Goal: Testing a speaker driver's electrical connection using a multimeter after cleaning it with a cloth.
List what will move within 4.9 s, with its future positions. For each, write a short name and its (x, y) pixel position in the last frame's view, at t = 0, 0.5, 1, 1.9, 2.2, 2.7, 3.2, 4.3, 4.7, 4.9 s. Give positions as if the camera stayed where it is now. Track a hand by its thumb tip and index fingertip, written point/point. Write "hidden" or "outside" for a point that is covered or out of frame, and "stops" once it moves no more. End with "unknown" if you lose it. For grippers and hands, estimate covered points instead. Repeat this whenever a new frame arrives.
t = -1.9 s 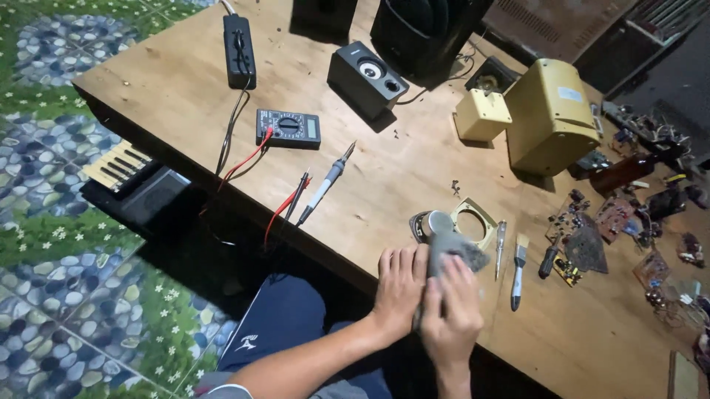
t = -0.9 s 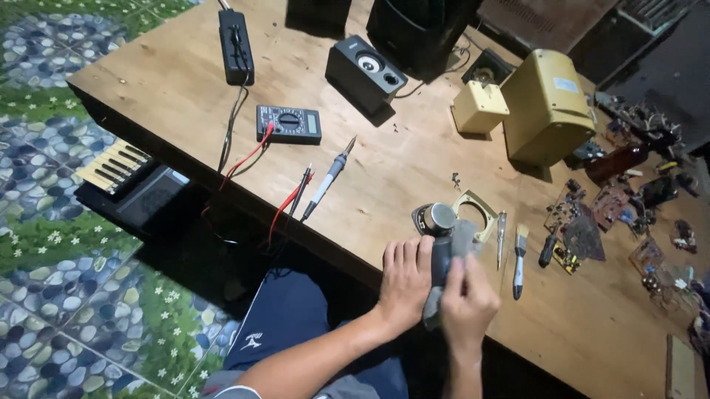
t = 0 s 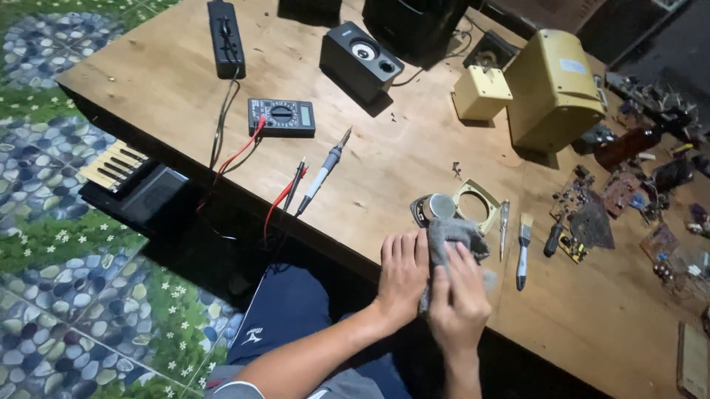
grey cleaning cloth: (455, 239) (465, 235) (463, 239) (486, 267) (483, 257) (476, 250) (504, 260) (451, 266) (452, 278) (466, 270)
small black speaker shell with cream interior: (428, 264) (439, 257) (436, 255) (442, 258) (445, 265) (442, 266) (455, 289) (435, 294) (426, 296) (434, 292)
left hand: (427, 259)/(421, 227) (429, 264)/(427, 226) (431, 262)/(424, 227) (465, 294)/(417, 224) (467, 300)/(429, 229) (460, 302)/(426, 231) (454, 332)/(446, 233) (429, 289)/(432, 252) (430, 270)/(444, 270) (432, 274)/(450, 259)
right hand: (440, 272)/(441, 254) (468, 252)/(467, 249) (460, 262)/(464, 250) (481, 281)/(477, 265) (481, 271)/(472, 251) (479, 275)/(474, 248) (499, 297)/(500, 283) (454, 282)/(452, 278) (446, 301)/(452, 299) (460, 287)/(468, 286)

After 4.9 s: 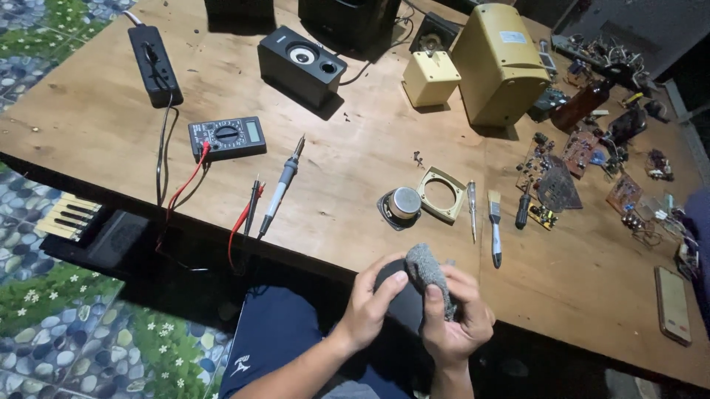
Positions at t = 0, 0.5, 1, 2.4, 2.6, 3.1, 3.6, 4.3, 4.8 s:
grey cleaning cloth: (428, 273) (526, 233) (534, 242) stops
small black speaker shell with cream interior: (405, 297) (358, 259) (371, 261) (359, 237) (360, 234) (358, 229) (357, 229) (361, 231) (361, 237)
square silver and cream speaker bezel: (442, 195) (442, 195) (442, 195) (442, 195) (441, 198) (487, 185) (461, 216) (451, 222) (451, 222)
left hand: (399, 279)/(416, 259) (319, 240)/(339, 231) (334, 241)/(355, 237) (364, 261)/(336, 209) (363, 257)/(332, 207) (357, 252)/(325, 204) (358, 250)/(326, 206) (361, 241)/(335, 209) (365, 258)/(350, 212)
right hand: (430, 286)/(439, 283) (517, 233)/(558, 219) (365, 301)/(402, 233) (428, 239)/(433, 202) (427, 224)/(434, 204) (504, 196)/(503, 181) (490, 213)/(479, 209) (397, 257)/(418, 219) (344, 278)/(377, 210)

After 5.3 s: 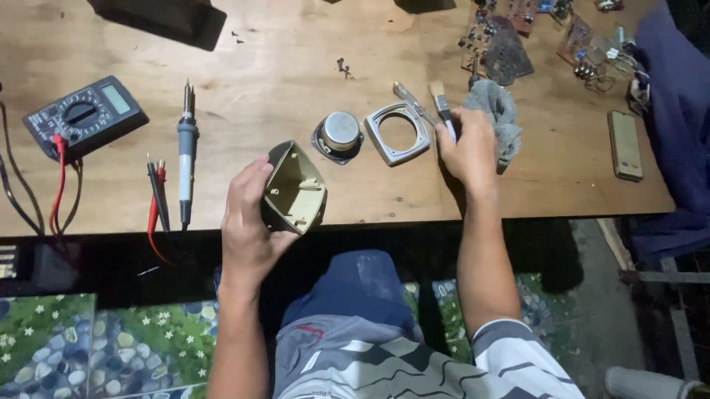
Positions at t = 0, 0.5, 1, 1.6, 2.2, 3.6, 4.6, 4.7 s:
small black speaker shell with cream interior: (293, 188) (301, 181) (304, 176) (321, 169) (331, 175) (306, 179) (310, 192) (310, 193)
small paintbrush with grey handle: (446, 116) (470, 109) (472, 80) (362, 175) (377, 170) (359, 186) (372, 183) (375, 179)
left hand: (305, 208)/(270, 164) (310, 209)/(278, 151) (309, 213)/(281, 144) (312, 216)/(325, 119) (324, 216)/(348, 129) (316, 218)/(295, 128) (324, 219)/(334, 162) (322, 218)/(332, 162)
right hand: (439, 128)/(453, 115) (464, 113)/(467, 109) (468, 98)/(470, 75) (346, 183)/(347, 171) (349, 158)/(344, 162) (369, 154)/(351, 175) (378, 140)/(364, 180) (358, 157)/(347, 181)

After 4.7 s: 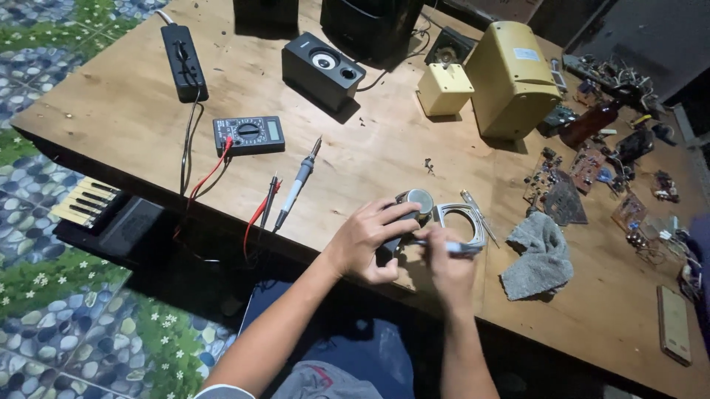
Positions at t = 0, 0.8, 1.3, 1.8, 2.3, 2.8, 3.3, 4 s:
small black speaker shell with cream interior: (393, 239) (397, 228) (394, 240) (403, 235) (403, 237) (396, 236) (399, 231) (400, 225)
small paintbrush with grey handle: (448, 246) (429, 257) (439, 263) (433, 260) (443, 255) (447, 255) (430, 258) (428, 252)
left hand: (393, 263)/(419, 223) (407, 227)/(424, 206) (422, 223)/(420, 221) (416, 213)/(416, 206) (412, 239)/(417, 198) (405, 234)/(427, 198) (405, 233)/(425, 204) (413, 229)/(424, 199)
right hand: (434, 229)/(418, 244) (410, 241)/(405, 245) (418, 244)/(416, 264) (417, 237)/(410, 257) (426, 239)/(425, 262) (434, 235)/(425, 255) (414, 235)/(410, 249) (414, 238)/(410, 240)

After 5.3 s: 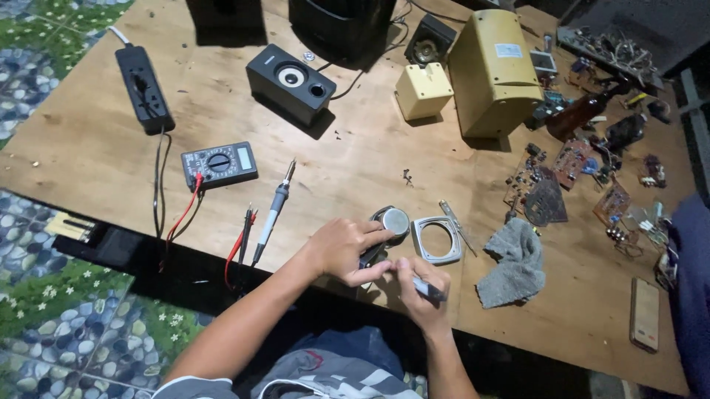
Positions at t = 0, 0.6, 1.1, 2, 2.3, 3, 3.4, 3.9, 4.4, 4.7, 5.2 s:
small paintbrush with grey handle: (416, 284) (416, 287) (425, 282) (407, 286) (403, 284) (410, 279) (397, 281) (417, 280) (466, 218) (355, 89) (325, 70)
left hand: (387, 265)/(391, 232) (388, 266)/(393, 235) (391, 266)/(395, 234) (400, 250)/(397, 231) (402, 278)/(397, 228) (376, 257)/(393, 228) (383, 263)/(391, 227) (384, 261)/(389, 229) (386, 258)/(389, 225) (382, 252)/(383, 224) (381, 249)/(378, 225)
right hand: (401, 263)/(395, 267) (398, 266)/(393, 282) (414, 260)/(415, 286) (390, 264)/(394, 283) (386, 261)/(383, 279) (395, 259)/(387, 272) (384, 262)/(379, 279) (404, 259)/(397, 277) (468, 188)/(449, 207) (321, 116)/(351, 70) (300, 95)/(319, 85)

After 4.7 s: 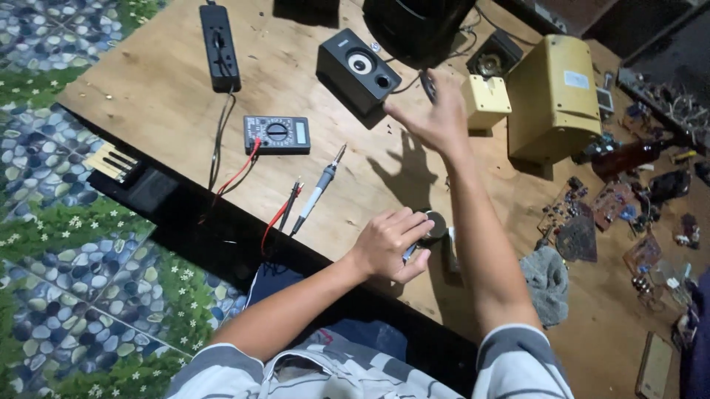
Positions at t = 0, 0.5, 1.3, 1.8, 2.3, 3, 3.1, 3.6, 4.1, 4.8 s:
small black speaker shell with cream interior: (408, 253) (408, 250) (407, 250) (407, 250) (408, 250) (408, 248) (407, 247) (406, 246) (411, 236) (406, 248)
small paintbrush with grey handle: (428, 89) (400, 65) (415, 99) (413, 97) (416, 87) (417, 85) (417, 85) (418, 83) (473, 255) (444, 286)
black speaker front panel with white cone: (361, 63) (365, 57) (386, 24) (386, 25) (372, 33) (357, 57) stops
left hand: (424, 250)/(431, 223) (425, 247)/(427, 223) (422, 246)/(427, 219) (423, 245)/(427, 218) (422, 245)/(427, 218) (423, 244)/(425, 221) (423, 243)/(424, 221) (421, 243)/(427, 216) (427, 228)/(427, 213) (440, 252)/(401, 247)
right hand: (389, 108)/(428, 70) (371, 83)/(389, 78) (408, 46)/(404, 64) (408, 48)/(407, 70) (394, 61)/(394, 71) (361, 94)/(382, 64) (360, 92)/(381, 64) (404, 75)/(404, 74) (481, 244)/(471, 249) (429, 275)/(420, 278)

